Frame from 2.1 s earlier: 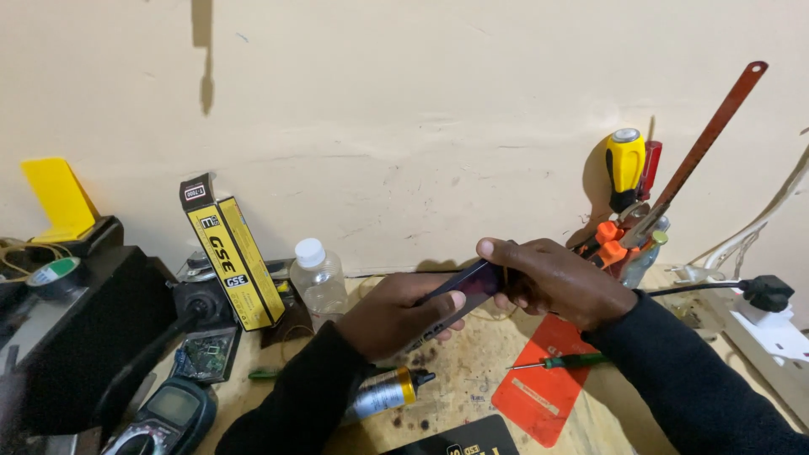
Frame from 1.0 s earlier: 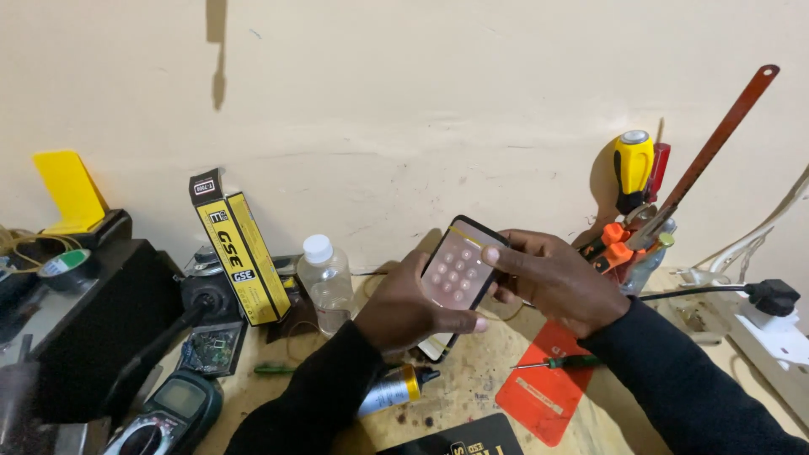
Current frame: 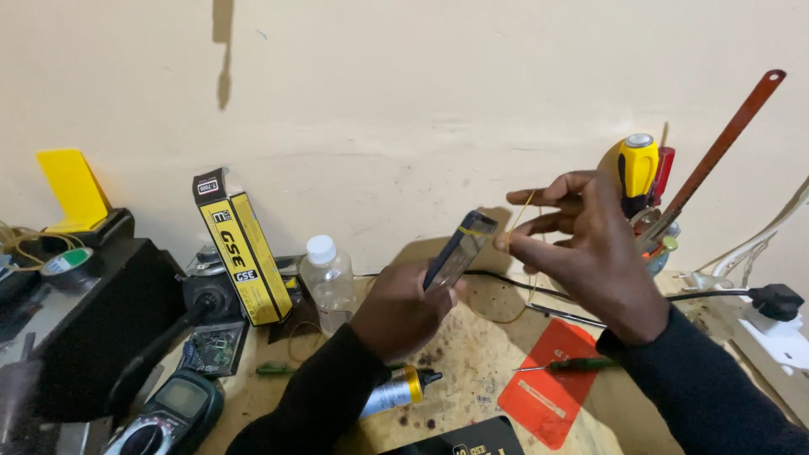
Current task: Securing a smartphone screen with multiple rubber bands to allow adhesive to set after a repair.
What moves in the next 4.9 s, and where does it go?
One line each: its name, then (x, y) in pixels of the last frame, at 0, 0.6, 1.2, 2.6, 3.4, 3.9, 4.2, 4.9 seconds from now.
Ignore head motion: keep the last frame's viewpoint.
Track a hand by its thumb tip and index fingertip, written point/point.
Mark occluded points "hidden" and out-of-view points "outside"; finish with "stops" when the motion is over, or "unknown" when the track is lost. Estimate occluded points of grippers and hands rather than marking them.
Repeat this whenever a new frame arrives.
dark blue smartphone: (455, 262) (440, 246) (428, 252) (435, 274) (418, 256) (415, 249) (461, 306) (418, 250)
yellow rubber band: (520, 221) (434, 265) (482, 246) hidden (484, 251) (481, 278) (434, 296) (442, 259)
left hand: (454, 284)/(450, 302) (445, 266)/(445, 261) (450, 267)/(475, 253) (465, 298)/(466, 315) (436, 251)/(457, 263) (437, 247)/(450, 247) (476, 315)/(472, 336) (447, 253)/(452, 252)
right hand: (505, 242)/(546, 207) (453, 263)/(464, 257) (525, 250)/(528, 261) (459, 304)/(455, 300) (575, 273)/(539, 288) (540, 271)/(533, 290) (504, 257)/(507, 267) (504, 290)/(483, 252)

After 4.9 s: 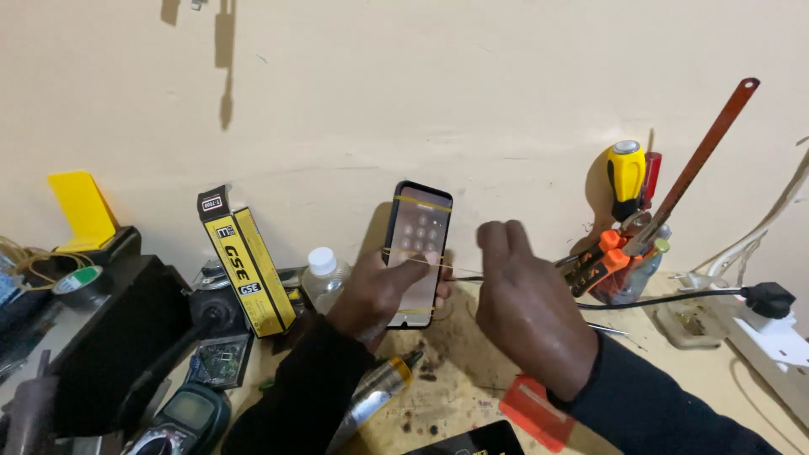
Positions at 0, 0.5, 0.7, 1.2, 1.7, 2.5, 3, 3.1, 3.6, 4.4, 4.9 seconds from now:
dark blue smartphone: (416, 254) (432, 268) (411, 252) (473, 300) (466, 301) (441, 267) (437, 268) (439, 268) (438, 274) (437, 276) (440, 284)
yellow rubber band: (440, 263) (452, 261) (457, 266) (481, 285) (449, 305) (442, 268) (441, 262) (441, 262) (441, 266) (441, 267) (443, 274)
left hand: (444, 257)/(450, 255) (443, 247)/(468, 272) (428, 239)/(458, 254) (469, 323)/(465, 299) (472, 310)/(462, 297) (484, 282)/(469, 258) (408, 225)/(469, 262) (396, 226)/(463, 254) (401, 232)/(460, 256) (405, 233)/(463, 263) (407, 235)/(475, 255)
right hand: (502, 290)/(480, 255) (550, 270)/(558, 287) (537, 252)/(518, 269) (499, 249)/(501, 263) (487, 274)/(469, 267) (492, 252)/(488, 250) (479, 264)/(476, 257) (481, 264)/(478, 257) (485, 262)/(483, 250) (484, 259)/(503, 192) (483, 263)/(491, 200)

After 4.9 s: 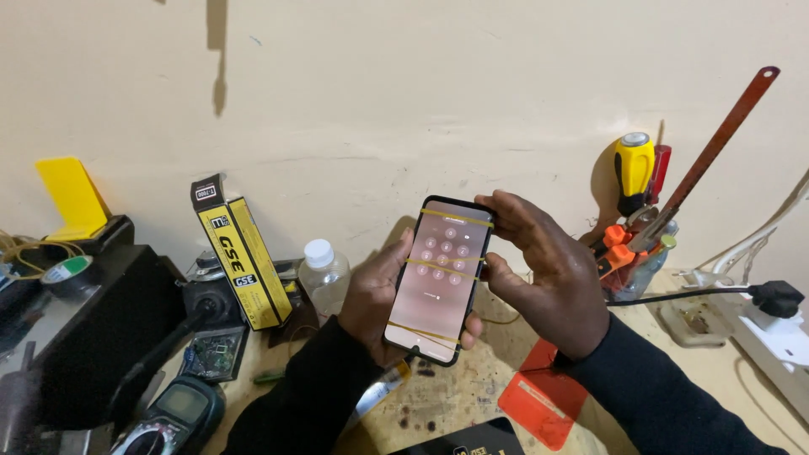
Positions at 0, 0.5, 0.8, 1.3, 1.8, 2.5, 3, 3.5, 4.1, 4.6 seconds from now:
dark blue smartphone: (440, 278) (417, 255) (424, 259) (421, 260) (427, 258) (447, 280) (449, 278) (490, 259) (494, 262) (478, 257)
yellow rubber band: (444, 268) (420, 247) (427, 251) (423, 249) (429, 248) (457, 264) (458, 268) (492, 259) (491, 258) (482, 256)
left hand: (407, 227)/(477, 249) (377, 221)/(452, 225) (380, 226)/(464, 255) (380, 228)/(457, 251) (401, 227)/(453, 251) (464, 268)/(494, 300) (440, 261)/(462, 253) (502, 337)/(482, 231) (482, 310)/(457, 227) (466, 291)/(450, 245)
right hand: (485, 257)/(495, 192) (484, 251)/(485, 236) (470, 264)/(463, 258) (453, 263)/(452, 262) (464, 257)/(465, 244) (482, 250)/(477, 207) (496, 239)/(479, 223) (509, 239)/(501, 211) (515, 240)/(501, 201) (508, 281)/(489, 214)

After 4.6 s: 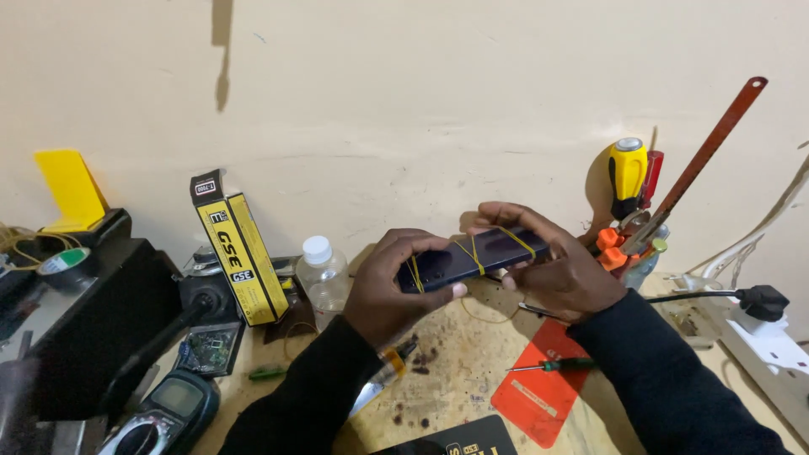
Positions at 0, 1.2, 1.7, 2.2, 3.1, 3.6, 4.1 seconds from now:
dark blue smartphone: (473, 258) (434, 262) (433, 263) (434, 264) (447, 271) stops
yellow rubber band: (477, 257) (437, 261) (436, 267) (438, 270) (447, 281) stops
left hand: (460, 291)/(445, 245) (429, 253)/(428, 236) (417, 263)/(424, 236) (413, 268)/(429, 232) (433, 284)/(447, 236) (429, 293)/(446, 241) (436, 294)/(440, 236)
right hand: (501, 281)/(485, 216) (437, 295)/(429, 272) (446, 315)/(422, 271) (451, 323)/(421, 264) (460, 278)/(443, 274) (439, 297)/(438, 281) (454, 287)/(430, 277)

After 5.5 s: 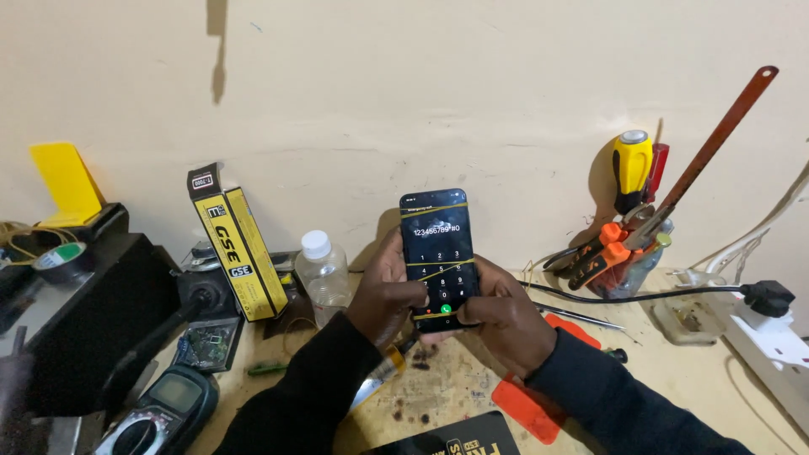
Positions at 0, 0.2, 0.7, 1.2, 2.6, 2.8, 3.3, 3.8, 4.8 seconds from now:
dark blue smartphone: (440, 260) (436, 260) (437, 262) (438, 262) (438, 258) (436, 261) (433, 266) (408, 250) (444, 314)
yellow rubber band: (441, 267) (438, 266) (439, 268) (439, 268) (439, 264) (438, 268) (434, 271) (412, 262) (447, 320)
left hand: (427, 295)/(438, 229) (420, 292)/(433, 228) (417, 298)/(430, 227) (419, 297)/(431, 230) (413, 223)/(450, 225) (402, 215)/(457, 230) (382, 217)/(457, 238) (358, 199)/(444, 217) (420, 237)/(482, 269)
right hand: (459, 315)/(426, 264) (469, 323)/(421, 264) (459, 315)/(425, 272) (460, 314)/(424, 271) (455, 334)/(421, 263) (468, 344)/(419, 268) (467, 337)/(424, 273) (451, 323)/(434, 294) (475, 286)/(468, 262)

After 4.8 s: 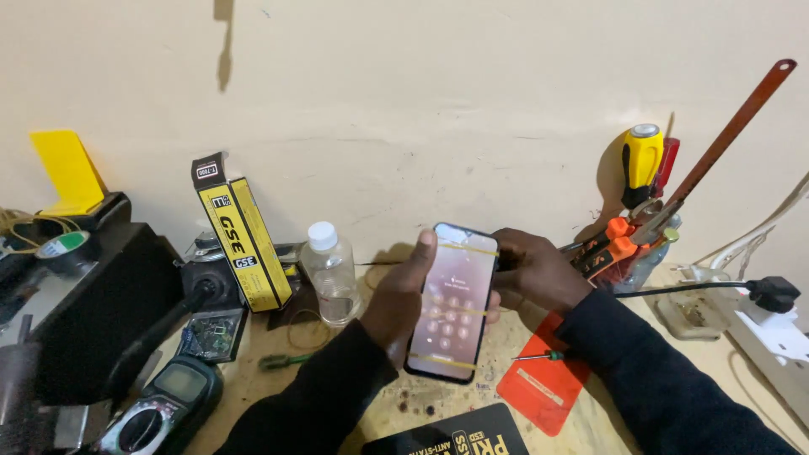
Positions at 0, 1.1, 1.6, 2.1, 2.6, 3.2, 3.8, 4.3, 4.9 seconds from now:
dark blue smartphone: (453, 303) (493, 270) (563, 303) (480, 306) stops
yellow rubber band: (454, 310) (499, 276) (564, 300) (485, 307) stops
yellow and silver glue tube: hidden (451, 279) (443, 259) (452, 237) (467, 247) (483, 225) (555, 203) (524, 207) (541, 204)
yellow and black GSE glue box: (243, 239) (243, 239) (243, 239) (243, 239) (243, 239) (241, 223) (457, 264) (443, 269) (437, 274)
left hand: (426, 226)/(488, 259) (433, 245)/(453, 247) (430, 270)/(429, 253) (457, 264)/(440, 244) (471, 276)/(441, 242) (230, 166)/(179, 151) (479, 281)/(446, 230) (486, 294)/(453, 236) (472, 289)/(466, 226)
right hand: (479, 277)/(472, 252) (483, 311)/(485, 234) (581, 334)/(528, 268) (484, 344)/(457, 280) (472, 290)/(452, 222) (492, 223)/(510, 168) (582, 182)/(552, 158) (535, 188)/(552, 164) (548, 214)/(573, 133)

